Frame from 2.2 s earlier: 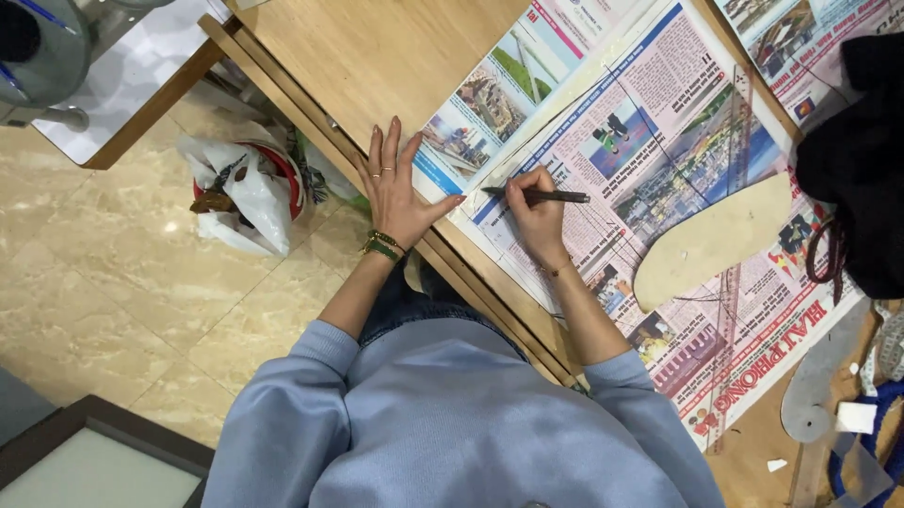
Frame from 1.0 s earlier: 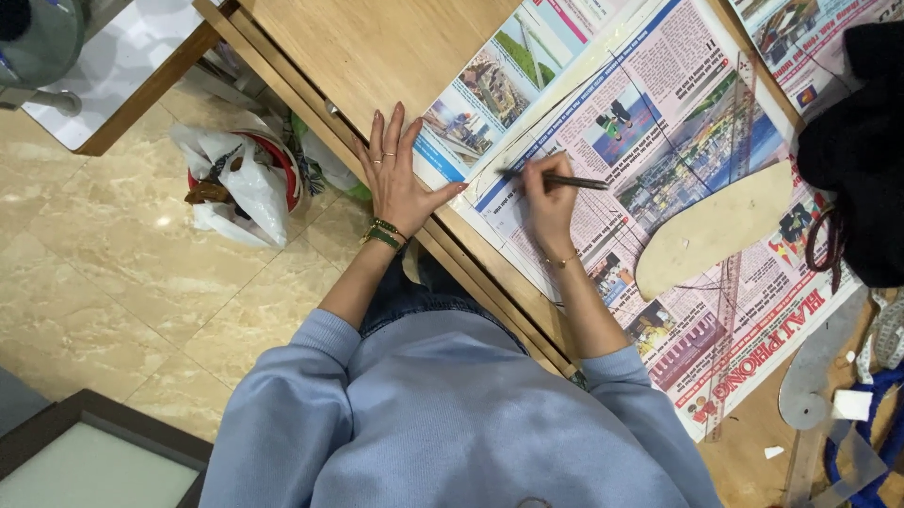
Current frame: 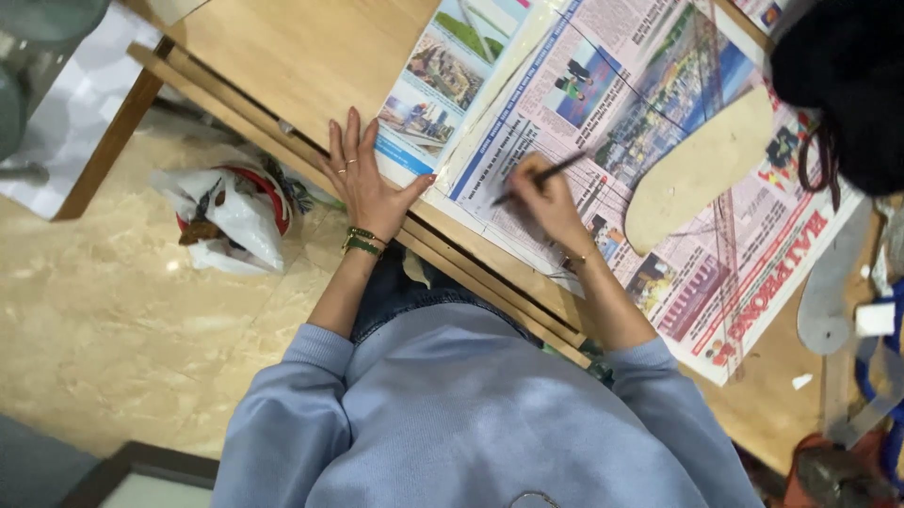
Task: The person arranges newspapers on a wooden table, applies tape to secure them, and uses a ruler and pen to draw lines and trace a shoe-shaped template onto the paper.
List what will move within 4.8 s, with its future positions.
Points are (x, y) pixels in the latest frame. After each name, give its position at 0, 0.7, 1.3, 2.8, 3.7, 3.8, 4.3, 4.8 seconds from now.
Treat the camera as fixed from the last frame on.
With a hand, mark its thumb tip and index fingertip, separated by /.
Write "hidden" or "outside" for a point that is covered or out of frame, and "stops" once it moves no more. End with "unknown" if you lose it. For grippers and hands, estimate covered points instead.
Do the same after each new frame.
black pen: (541, 176) (738, 315) (795, 359) (601, 325) (594, 300) (580, 288) (519, 234) (624, 318)
long clear ruler with red markings: (720, 190) (721, 242) (818, 266) (401, 173) (384, 149) (382, 146) (393, 153) (392, 155)
left hand: (437, 173)/(378, 121) (477, 229)/(484, 205) (485, 251)/(494, 235) (372, 148)/(361, 135) (373, 144)/(359, 135) (372, 143)/(359, 134) (382, 137)/(359, 132) (380, 138)/(358, 133)
right hand: (513, 181)/(515, 185) (715, 298)/(746, 297) (824, 338)/(822, 348) (610, 301)/(605, 282) (578, 279)/(581, 283) (563, 268)/(564, 269) (493, 220)/(500, 218) (605, 303)/(604, 301)

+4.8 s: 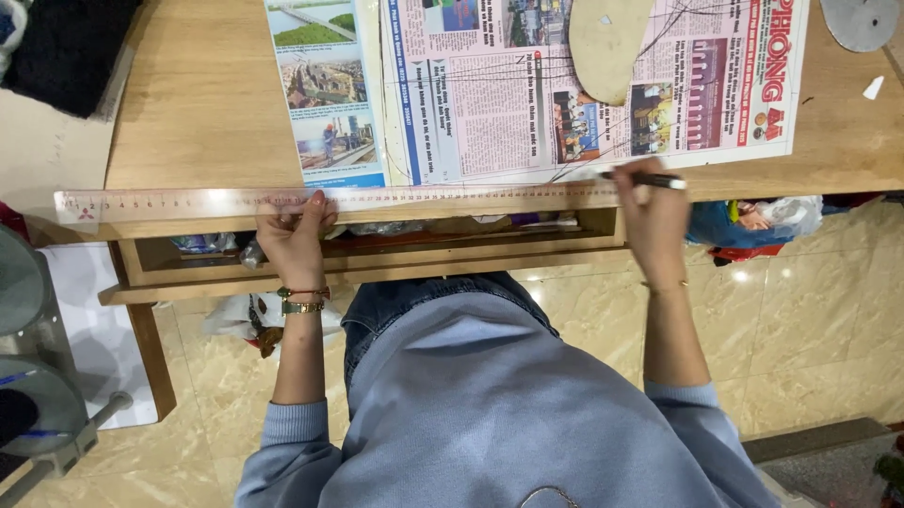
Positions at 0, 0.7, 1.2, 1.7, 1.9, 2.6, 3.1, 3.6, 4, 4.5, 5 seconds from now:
black pen: (643, 178) (520, 277) (514, 273) (568, 267) (657, 248) (615, 203) (605, 201) (591, 201) (599, 197) (636, 199) (650, 179)
long clear ruler with red markings: (336, 202) (458, 227) (454, 147) (378, 61) outside (682, 118) (667, 119) (662, 112) (661, 110) (666, 97) (662, 62)
left hand: (318, 192)/(299, 203) (421, 203)/(414, 196) (490, 206)/(497, 206) (364, 51)/(405, 60) outside/(433, 15) (527, 187)/(545, 164) (525, 184)/(539, 161) (524, 186)/(540, 161) (525, 187)/(539, 161) (525, 188)/(540, 161) (539, 181)/(551, 150)
right hand: (616, 177)/(614, 177) (496, 286)/(512, 246) (492, 270)/(515, 240) (568, 255)/(571, 235) (658, 237)/(625, 217) (598, 180)/(601, 190) (589, 179)/(589, 189) (576, 180)/(577, 191) (579, 177)/(579, 188) (610, 177)/(610, 185) (634, 164)/(636, 165)

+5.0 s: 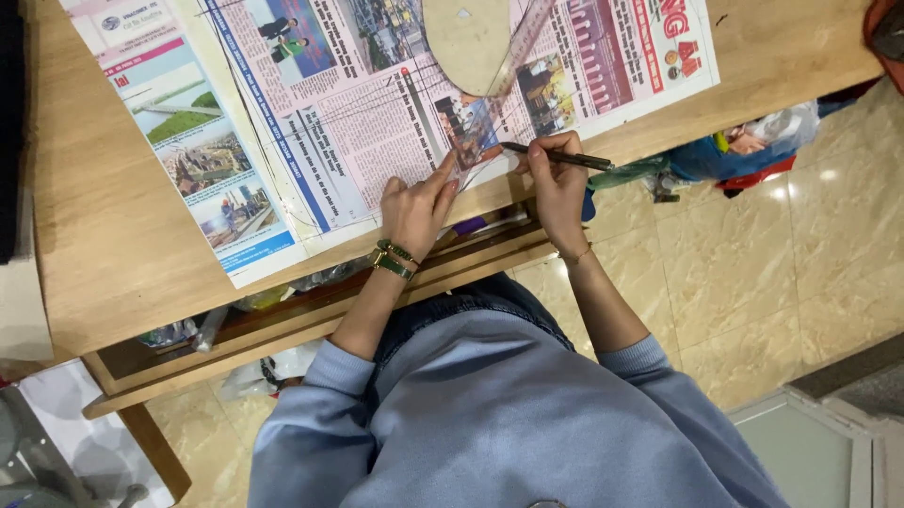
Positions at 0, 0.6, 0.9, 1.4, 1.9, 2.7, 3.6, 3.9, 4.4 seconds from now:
black pen: (555, 155) (533, 155) (529, 156) (522, 165) (514, 170) (599, 181) (542, 190) stops
long clear ruler with red markings: (531, 31) (528, 39) (525, 38) (522, 38) (520, 35) (340, 214) (314, 256) stops
left hand: (452, 185)/(453, 152) (455, 183)/(456, 151) (456, 184)/(453, 154) (458, 183)/(451, 153) (457, 184)/(450, 153) (326, 165)/(318, 149) (410, 265)/(397, 254) (437, 261)/(421, 222) (437, 263)/(422, 223)
right hand: (534, 144)/(537, 144) (510, 145)/(512, 152) (508, 148)/(510, 155) (498, 160)/(502, 166) (486, 173)/(491, 178) (588, 167)/(572, 155) (511, 205)/(525, 192) stops

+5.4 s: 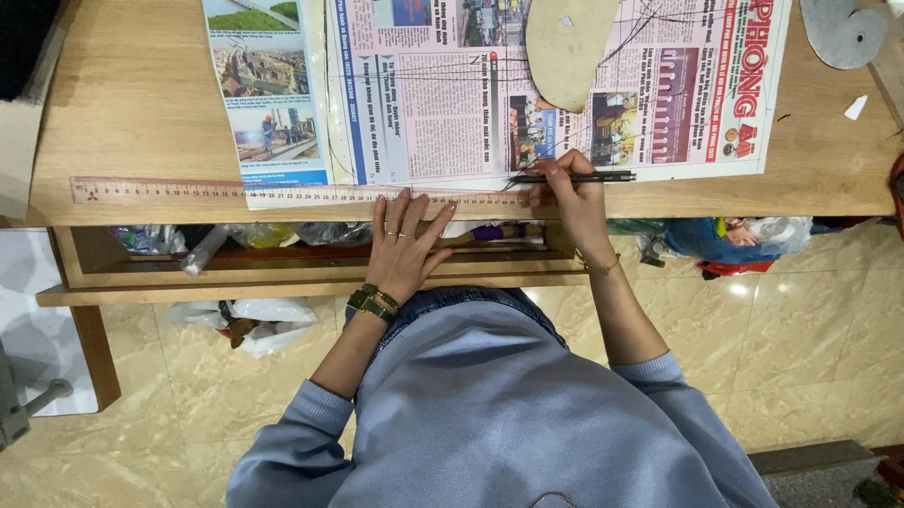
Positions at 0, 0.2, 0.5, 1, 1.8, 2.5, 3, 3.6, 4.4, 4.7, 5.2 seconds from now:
black pen: (571, 178) (571, 175) (570, 175) (562, 181) (547, 176) (556, 178) (538, 182) (498, 203) (492, 245) (417, 183) (383, 120)
long clear ruler with red markings: (333, 195) (335, 196) (335, 194) (335, 194) (335, 194) (335, 194) (335, 194) (332, 197) (301, 182) (186, 84) (189, 61)
left hand: (454, 247)/(457, 207) (454, 247)/(457, 207) (455, 245)/(458, 206) (456, 245)/(458, 204) (456, 244)/(462, 201) (457, 245)/(461, 203) (455, 246)/(460, 203) (450, 241)/(449, 204) (350, 193)/(338, 164) (249, 67)/(213, 15) (319, 183)/(282, 146)
right hand: (548, 164)/(545, 179) (549, 160)/(546, 176) (547, 162)/(547, 175) (536, 170)/(538, 183) (523, 175)/(529, 183) (532, 166)/(534, 183) (516, 172)/(518, 186) (472, 195)/(453, 187) (476, 234)/(472, 200) (386, 178)/(389, 171) (347, 126)/(365, 126)

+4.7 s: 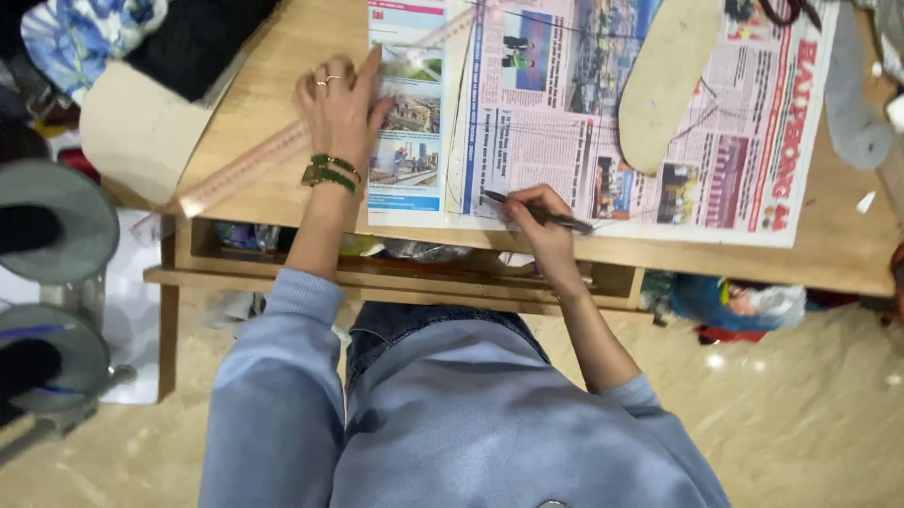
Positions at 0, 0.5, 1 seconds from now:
black pen: (537, 212) (499, 157) (501, 156)
long clear ruler with red markings: (346, 104) (363, 87) (363, 87)
left hand: (394, 98)/(385, 54) (438, 202)/(414, 166) (439, 202)/(413, 166)
right hand: (510, 204)/(512, 199) (466, 157)/(481, 159) (468, 155)/(482, 156)

